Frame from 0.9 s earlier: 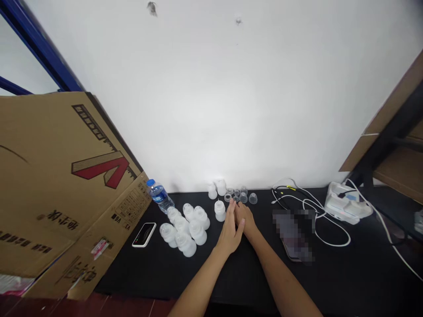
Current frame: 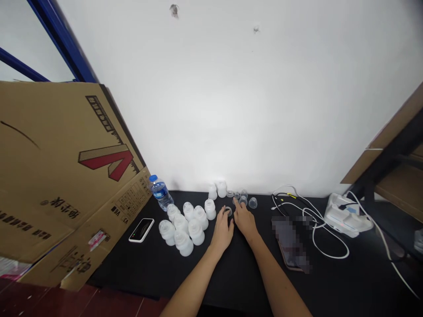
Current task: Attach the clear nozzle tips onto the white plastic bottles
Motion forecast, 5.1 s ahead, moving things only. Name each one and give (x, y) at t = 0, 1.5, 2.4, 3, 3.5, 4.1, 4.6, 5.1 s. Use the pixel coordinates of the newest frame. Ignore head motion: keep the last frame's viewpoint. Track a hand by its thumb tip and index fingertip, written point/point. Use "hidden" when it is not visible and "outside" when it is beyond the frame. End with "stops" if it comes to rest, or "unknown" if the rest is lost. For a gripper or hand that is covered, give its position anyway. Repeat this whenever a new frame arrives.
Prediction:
clear nozzle tip: (236, 202) (232, 207) (232, 212) (232, 207) (235, 207) (226, 214) (230, 203) (226, 205)
left hand: (230, 220)/(231, 211) (226, 211)/(225, 212) (220, 206)/(223, 211) (219, 205)/(223, 211) (219, 206)/(221, 212) (217, 206)/(220, 210) (218, 206)/(218, 210) (227, 209)/(221, 205)
right hand: (237, 211)/(233, 199) (235, 203)/(236, 202) (232, 211)/(232, 209) (231, 206)/(233, 203) (235, 206)/(233, 202) (228, 216)/(221, 213) (235, 203)/(235, 203) (230, 206)/(230, 206)

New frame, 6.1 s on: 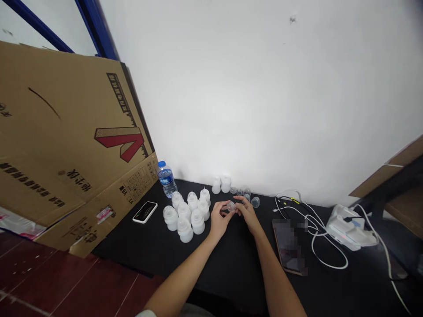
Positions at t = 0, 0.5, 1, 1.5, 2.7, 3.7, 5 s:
white plastic bottle: (226, 184) (226, 184) (226, 184) (226, 184) (228, 187) (231, 204) (232, 207)
translucent screw collar: (230, 206) (231, 205) (231, 206) (234, 196) (245, 195) (244, 199) (241, 201)
clear nozzle tip: (231, 206) (232, 205) (232, 205) (235, 196) (246, 195) (245, 199) (243, 199)
left hand: (235, 210)/(230, 202) (235, 210)/(230, 203) (235, 210)/(230, 202) (231, 207)/(227, 199) (233, 191)/(233, 185) (234, 211)/(226, 193) (234, 212)/(232, 203)
right hand: (235, 203)/(233, 198) (243, 199)/(231, 199) (238, 201)/(230, 199) (244, 199)/(238, 191) (247, 197)/(244, 192) (245, 199)/(246, 194) (246, 197)/(243, 195)

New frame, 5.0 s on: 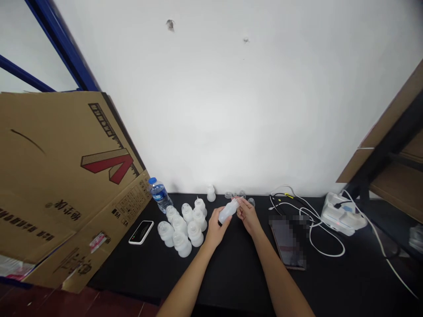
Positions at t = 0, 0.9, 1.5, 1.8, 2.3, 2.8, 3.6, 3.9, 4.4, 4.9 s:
left hand: (229, 217)/(227, 208) (223, 210)/(229, 222) (220, 208)/(227, 218) (222, 210)/(228, 221) (222, 210)/(228, 221) (223, 210)/(229, 221) (222, 210)/(228, 218) (222, 210)/(228, 216) (222, 210)/(222, 210) (220, 209)/(219, 208)

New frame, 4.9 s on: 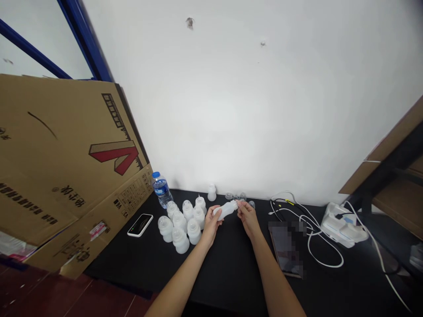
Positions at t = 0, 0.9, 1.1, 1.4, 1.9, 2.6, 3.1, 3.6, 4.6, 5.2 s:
white plastic bottle: (226, 210) (229, 210) (230, 210) (230, 211) (230, 211) (229, 212) (230, 211) (229, 208) (207, 225) (207, 225)
translucent screw collar: (235, 204) (238, 206) (239, 206) (239, 205) (240, 206) (238, 206) (238, 206) (232, 202) (207, 220) (207, 220)
clear nozzle tip: (237, 203) (240, 204) (241, 204) (241, 204) (242, 204) (241, 205) (241, 203) (233, 199) (207, 217) (207, 217)
left hand: (221, 209)/(219, 208) (224, 210)/(222, 213) (227, 213)/(222, 211) (225, 212)/(223, 213) (227, 213)/(223, 212) (228, 214)/(224, 212) (229, 218)/(223, 211) (228, 218)/(225, 210) (235, 236)/(240, 227) (237, 234)/(235, 239)
right hand: (238, 202)/(239, 205) (241, 201)/(240, 204) (242, 200)/(241, 204) (242, 200)/(241, 202) (243, 200)/(241, 200) (240, 201)/(239, 200) (241, 201)/(241, 199) (229, 209)/(230, 202) (217, 220)/(215, 219) (235, 205)/(237, 198)

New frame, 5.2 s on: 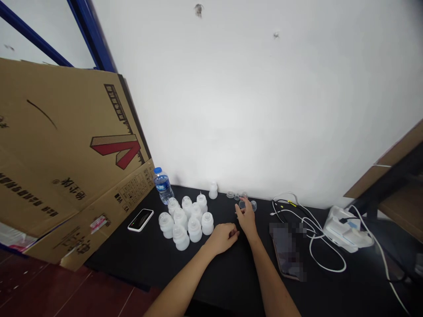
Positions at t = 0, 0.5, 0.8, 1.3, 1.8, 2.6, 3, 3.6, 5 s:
translucent screw collar: (230, 195) (230, 195) (230, 195) (230, 195) (230, 195) (230, 195) (230, 195) (228, 202) (230, 216)
clear nozzle tip: (237, 196) (237, 196) (237, 196) (237, 196) (237, 196) (237, 196) hidden hidden (238, 212)
left hand: (238, 233)/(235, 239) (237, 234)/(236, 238) (238, 235)/(239, 235) (240, 235)/(241, 235) (240, 234)/(241, 234) (240, 233)/(239, 237) (240, 234)/(239, 237) (239, 231)/(240, 233) (230, 219)/(234, 216)
right hand: (237, 204)/(239, 197) (232, 207)/(232, 203) (228, 209)/(227, 213) (230, 208)/(230, 212) (230, 209)/(232, 203) (240, 200)/(240, 194) (232, 196)/(230, 194) (238, 194)/(236, 194) (236, 209)/(243, 207)

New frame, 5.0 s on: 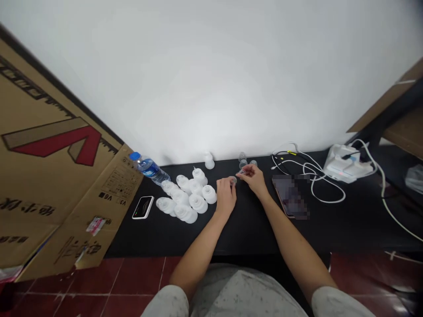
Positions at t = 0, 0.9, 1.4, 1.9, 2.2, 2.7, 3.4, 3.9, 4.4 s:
translucent screw collar: (232, 180) (230, 177) (234, 178) (234, 178) (234, 180) (235, 182) (234, 178) (238, 181) (246, 172)
left hand: (233, 184)/(236, 180) (232, 181)/(229, 175) (236, 183)/(234, 175) (238, 182)/(234, 176) (237, 184)/(235, 178) (240, 185)/(238, 180) (233, 181)/(231, 174) (239, 184)/(230, 174) (234, 176)/(229, 167)
right hand: (237, 174)/(243, 169) (237, 181)/(232, 171) (237, 181)/(234, 169) (238, 181)/(234, 168) (236, 182)/(232, 170) (237, 182)/(230, 171) (239, 176)/(235, 171) (236, 180)/(235, 178) (244, 171)/(242, 175)

